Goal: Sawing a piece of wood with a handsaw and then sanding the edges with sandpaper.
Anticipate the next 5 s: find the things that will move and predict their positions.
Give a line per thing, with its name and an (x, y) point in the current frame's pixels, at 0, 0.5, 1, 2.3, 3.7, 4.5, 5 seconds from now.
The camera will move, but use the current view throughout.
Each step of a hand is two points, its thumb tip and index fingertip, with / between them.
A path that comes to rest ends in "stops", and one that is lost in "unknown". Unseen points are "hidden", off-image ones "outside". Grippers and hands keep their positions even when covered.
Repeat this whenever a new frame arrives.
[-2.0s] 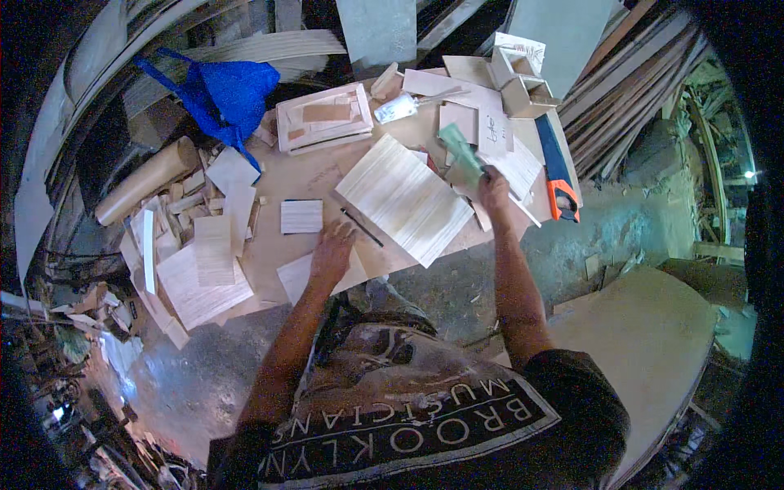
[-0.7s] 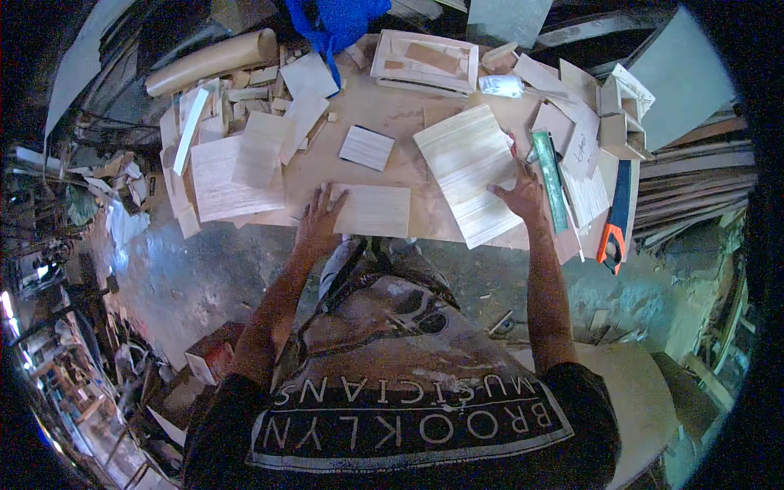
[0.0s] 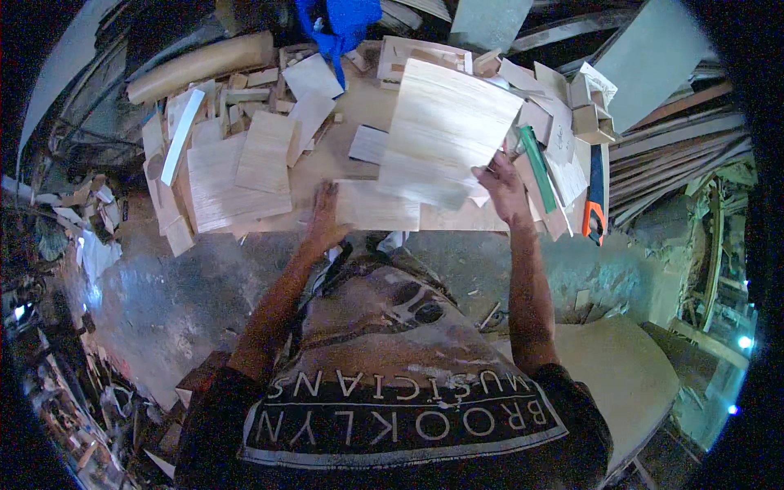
large pale wooden board: (443, 132) (385, 135) (393, 156) (363, 165) (386, 174) (375, 174) (376, 172)
left hand: (351, 226)/(336, 183) (350, 208)/(333, 176) (346, 207)/(336, 177) (346, 204)/(321, 172) (340, 199)/(338, 172) (351, 188)/(328, 168) (341, 181)/(335, 156)
right hand: (477, 173)/(480, 160) (424, 163)/(423, 141) (424, 178)/(420, 167) (408, 177)/(399, 156) (436, 198)/(429, 175) (430, 194)/(418, 173) (427, 195)/(422, 172)

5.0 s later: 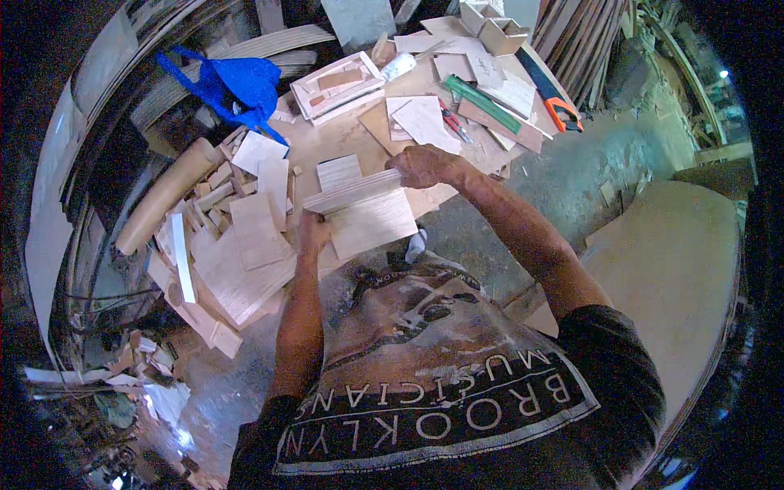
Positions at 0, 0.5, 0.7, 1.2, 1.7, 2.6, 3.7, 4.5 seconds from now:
large pale wooden board: (355, 192) (373, 188) (382, 188) (371, 193) (361, 187) (369, 178) (337, 185) (335, 181)
thin rectangular plywood sheet: (372, 224) (372, 224) (372, 224) (379, 229) (372, 227) (370, 226) (396, 197) (386, 231)
left hand: (335, 219)/(318, 203) (324, 217)/(315, 209) (334, 214)/(327, 210) (335, 234)/(331, 230) (333, 234)/(321, 224) (343, 218)/(331, 204) (342, 235)/(328, 228) (347, 230)/(342, 229)
right hand: (405, 184)/(389, 169) (453, 137)/(461, 126) (427, 221)/(433, 211) (418, 228)/(430, 216) (404, 221)/(414, 206) (396, 221)/(410, 207) (411, 205)/(420, 188) (413, 219)/(414, 212)

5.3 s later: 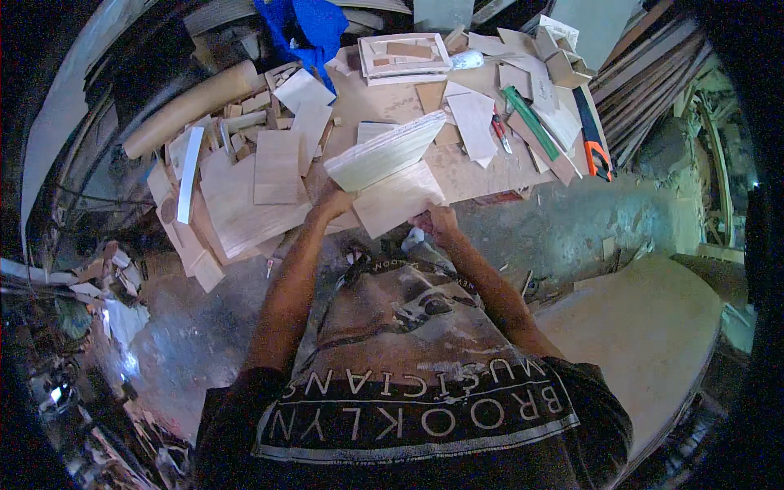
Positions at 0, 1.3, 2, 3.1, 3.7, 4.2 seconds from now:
large pale wooden board: (383, 153) (375, 147) (390, 144) (413, 157) (411, 153) (403, 162)
left hand: (360, 191)/(356, 173) (360, 205)/(340, 194) (358, 202)/(346, 187) (362, 194)/(354, 182) (364, 199)/(354, 190) (357, 200)/(353, 196)
right hand: (424, 202)/(421, 213) (419, 156)/(405, 136) (430, 160)/(417, 139) (429, 173)/(418, 156) (429, 178)/(418, 161) (427, 181)/(418, 159)

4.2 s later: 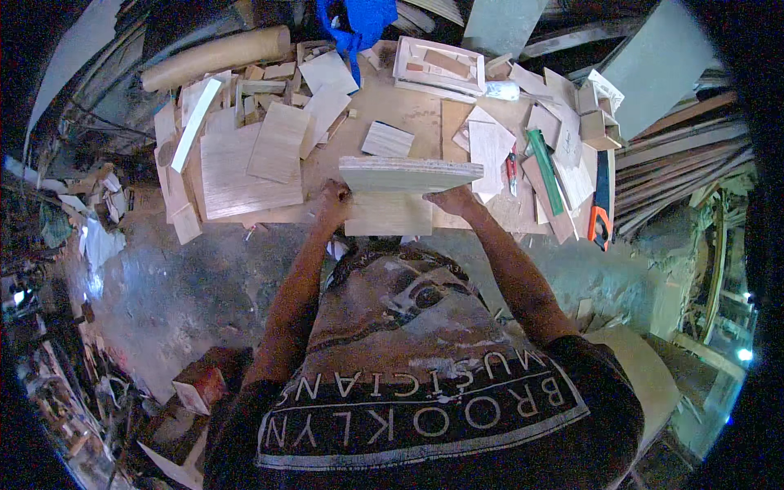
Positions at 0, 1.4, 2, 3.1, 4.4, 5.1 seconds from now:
large pale wooden board: (408, 174) (417, 176) (434, 172) (433, 145) (399, 212) (422, 254)
thin rectangular plywood sheet: (388, 213) (388, 213) (388, 213) (389, 208) (466, 160) (466, 160)
dark pencil: (342, 194) (348, 192) (330, 221) (346, 228) hidden hidden
left hand: (353, 195)/(351, 190) (351, 198)/(350, 186) (350, 225)/(350, 219) (350, 221)/(354, 223) (367, 193)/(363, 178) (422, 193)/(420, 167)
right hand: (425, 200)/(424, 175) (429, 197)/(434, 182) (435, 197)/(441, 178) (442, 193)/(445, 179) (410, 264)/(420, 256) (447, 231)/(451, 215)

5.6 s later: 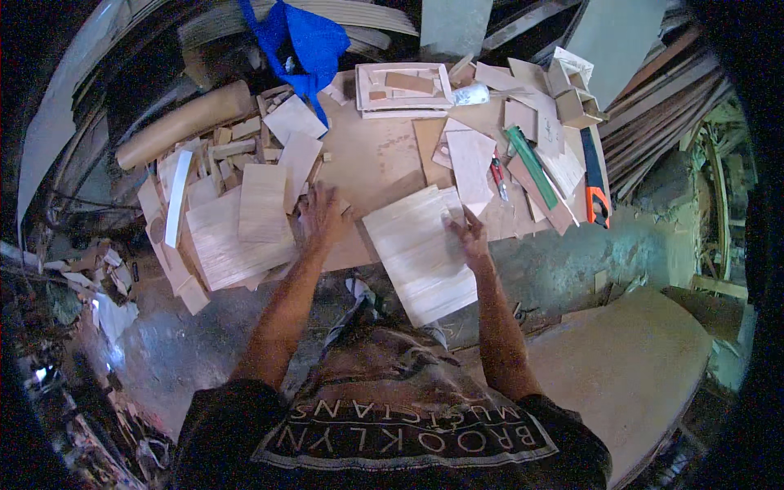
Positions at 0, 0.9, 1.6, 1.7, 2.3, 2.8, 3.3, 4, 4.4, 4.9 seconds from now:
large pale wooden board: (424, 254) (388, 250) (395, 250) (393, 249) (401, 252) (399, 255) (398, 260) (401, 266) (401, 263) (396, 260)
thin rectangular plywood sheet: (452, 205) (452, 205) (395, 189) hidden hidden hidden (417, 234) hidden hidden hidden
left hand: (351, 212)/(338, 188) (363, 229)/(348, 218) (364, 219)/(348, 186) (363, 221)/(348, 188) (369, 220)/(358, 193) (368, 222)/(357, 194) (363, 229)/(356, 199) (369, 235)/(361, 207) (366, 232)/(364, 207) (361, 236)/(348, 208)
right hand: (446, 222)/(449, 207) (420, 225)/(434, 213) (424, 224)/(430, 181) (424, 223)/(424, 181) (426, 224)/(435, 184) (426, 222)/(437, 190) (438, 230)/(439, 231) (443, 239)/(439, 236) (436, 238)/(443, 230) (427, 247)/(437, 231)

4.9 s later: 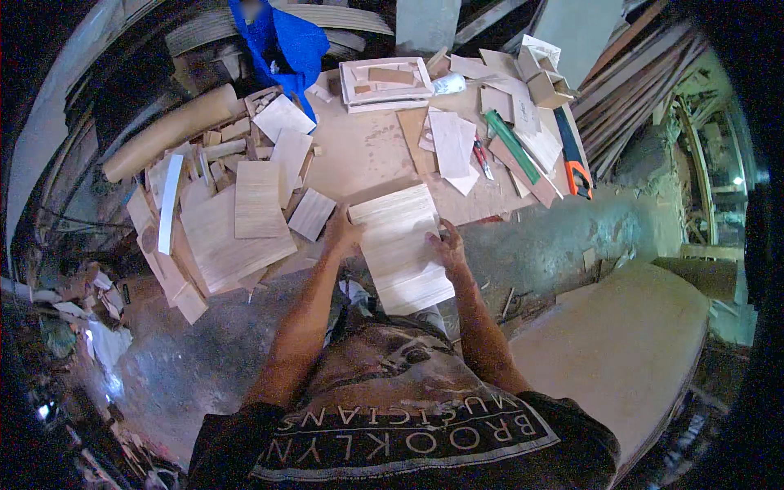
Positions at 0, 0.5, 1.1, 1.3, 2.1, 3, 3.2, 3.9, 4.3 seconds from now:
large pale wooden board: (402, 249) (390, 197) (413, 204) (410, 214) (417, 207) (418, 202) (419, 201) (421, 203) (414, 208)
thin rectangular plywood sheet: hidden hidden hidden (419, 149) hidden hidden (373, 208) (381, 212) hidden
left hand: (367, 226)/(353, 200) (354, 228)/(337, 222) (363, 214)/(348, 205) (362, 206)/(352, 202) (358, 207)/(350, 192) (367, 189)/(358, 179) (368, 195)/(354, 180) (357, 189)/(353, 175) (364, 200)/(355, 184)
right hand: (432, 234)/(440, 219) (400, 172)/(387, 155) (409, 184)/(411, 144) (418, 195)/(425, 154) (431, 182)/(423, 153) (435, 176)/(430, 151) (434, 177)/(429, 151) (435, 178)/(432, 156) (428, 182)/(426, 158)

